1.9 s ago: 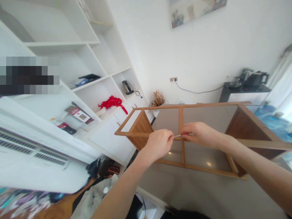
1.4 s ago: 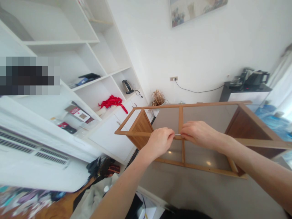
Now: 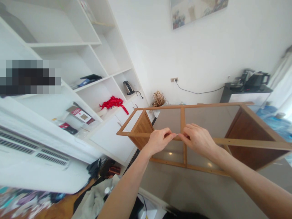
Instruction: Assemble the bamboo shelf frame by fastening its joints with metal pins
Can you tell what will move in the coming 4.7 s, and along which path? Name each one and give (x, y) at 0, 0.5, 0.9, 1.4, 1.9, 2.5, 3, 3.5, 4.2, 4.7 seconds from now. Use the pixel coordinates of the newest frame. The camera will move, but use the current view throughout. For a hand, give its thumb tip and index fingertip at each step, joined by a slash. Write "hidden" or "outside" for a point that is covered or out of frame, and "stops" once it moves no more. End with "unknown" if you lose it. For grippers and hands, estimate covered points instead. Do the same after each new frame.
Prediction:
small metal hex key: (177, 135) (178, 134) (180, 134) (187, 133) stops
left hand: (176, 134)/(171, 139) (176, 134)/(172, 139) (175, 133)/(178, 133) (186, 136)/(185, 139) stops
right hand: (181, 134)/(188, 139) (181, 134)/(188, 139) (190, 136)/(186, 139) (194, 133)/(187, 135) stops

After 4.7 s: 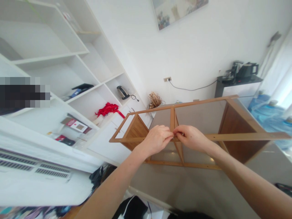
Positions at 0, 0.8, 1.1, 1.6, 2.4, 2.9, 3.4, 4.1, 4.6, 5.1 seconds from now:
bamboo shelf frame: (177, 136) (177, 136) (177, 136) (177, 136) (176, 137) (176, 137) (176, 136) (177, 137) (178, 143) (178, 143)
small metal hex key: (174, 134) (173, 134) (173, 134) (162, 135) hidden hidden hidden (154, 135) (171, 103) (165, 102)
left hand: (173, 137)/(172, 140) (174, 138)/(171, 141) (174, 138)/(172, 139) (163, 138)/(163, 135) (162, 143)/(154, 144) (161, 142)/(153, 144) (161, 143)/(153, 144) (162, 144)/(153, 144) (158, 140)/(154, 141) (164, 103)/(166, 105)
right hand: (179, 134)/(174, 137) (179, 135)/(175, 137) (179, 134)/(174, 137) (166, 134)/(168, 138) (163, 136)/(169, 139) (163, 134)/(168, 138) (166, 132)/(170, 137) (161, 134)/(163, 139) (172, 108)/(173, 111) (169, 106)/(170, 109)

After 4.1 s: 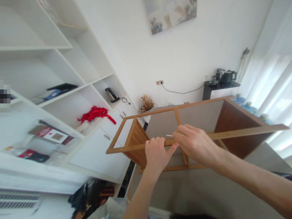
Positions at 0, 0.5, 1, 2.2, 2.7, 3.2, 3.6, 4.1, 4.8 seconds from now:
small metal hex key: (170, 136) (178, 102) (170, 102) (169, 108) stops
left hand: (175, 145)/(164, 147) (172, 141)/(167, 143) (170, 103)/(171, 106) (167, 109)/(169, 111) (167, 109)/(169, 112) (167, 110)/(168, 113) (167, 110)/(169, 112) (168, 109)/(169, 111) (169, 107)/(170, 107)
right hand: (179, 134)/(181, 140) (180, 107)/(181, 111) (175, 105)/(176, 109) (174, 107)/(174, 110) (173, 107)/(175, 110) (174, 108)/(176, 110) (174, 109)/(176, 110) (173, 108)/(176, 110) (173, 106)/(176, 109)

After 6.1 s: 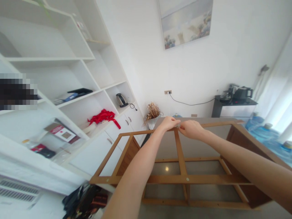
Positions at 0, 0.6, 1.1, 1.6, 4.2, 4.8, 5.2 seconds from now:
bamboo shelf frame: (183, 167) (183, 167) (183, 167) (182, 166) (188, 156) (180, 159) (175, 165)
small metal hex key: (178, 125) hidden hidden hidden hidden (171, 185) (171, 185)
left hand: (180, 123)/(177, 127) (176, 127)/(176, 127) (177, 125)/(179, 127) (179, 126)/(182, 126) unknown
right hand: (180, 128)/(183, 131) (188, 124)/(188, 127) (189, 124)/(189, 127) (187, 126)/(184, 128) (194, 195)/(185, 175) (244, 197)/(217, 184) (205, 184)/(193, 172)

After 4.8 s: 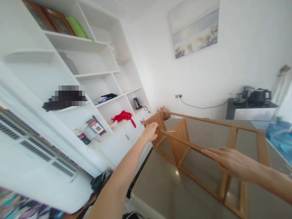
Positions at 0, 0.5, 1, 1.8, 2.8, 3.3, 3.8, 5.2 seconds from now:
bamboo shelf frame: (182, 142) (177, 147) (170, 145) (169, 142) (169, 141) (169, 142) (169, 143) (173, 146)
small metal hex key: (170, 131) (170, 131) (162, 136) (153, 141) (158, 137) (159, 129) hidden hidden
left hand: (157, 135)/(159, 128) (168, 149)/(162, 148) (165, 148)/(162, 147) (164, 146)/(162, 145) (162, 146)/(161, 145) (161, 146)/(161, 146) (163, 146)/(163, 146) (166, 146)/(166, 147)
right hand: (221, 159)/(202, 150) (191, 145)/(186, 140) (164, 143)/(168, 147) (164, 142)/(163, 142) (165, 140)/(168, 143) (166, 134)/(170, 136) (176, 162)/(177, 154) (172, 150)/(173, 151)

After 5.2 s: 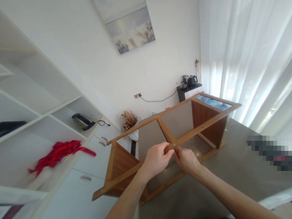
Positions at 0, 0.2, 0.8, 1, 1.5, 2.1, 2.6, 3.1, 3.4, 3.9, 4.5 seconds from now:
bamboo shelf frame: (171, 145) (172, 146) (171, 145) (171, 145) (170, 143) (174, 143) (170, 150) (162, 142) (163, 138) (163, 139) (159, 145)
small metal hex key: hidden hidden hidden hidden hidden hidden (206, 174) (206, 174) (200, 171) (188, 163) (163, 145)
left hand: (171, 150)/(171, 151) (172, 150)/(171, 151) (171, 147)/(175, 138) (171, 147)/(175, 138) (177, 144)/(172, 123) (169, 141)/(171, 132) (153, 122)/(152, 121) (151, 124)/(152, 118) (156, 137)/(158, 130) (164, 145)/(163, 137) (163, 141)/(158, 149)
right hand: (175, 150)/(175, 151) (175, 150)/(176, 152) (175, 148)/(175, 151) (174, 148)/(175, 150) (175, 150)/(175, 150) (173, 142)/(174, 142) (160, 127)/(162, 131) (165, 133)/(167, 134) (205, 169)/(202, 172) (204, 174)/(197, 172) (170, 140)/(171, 143)

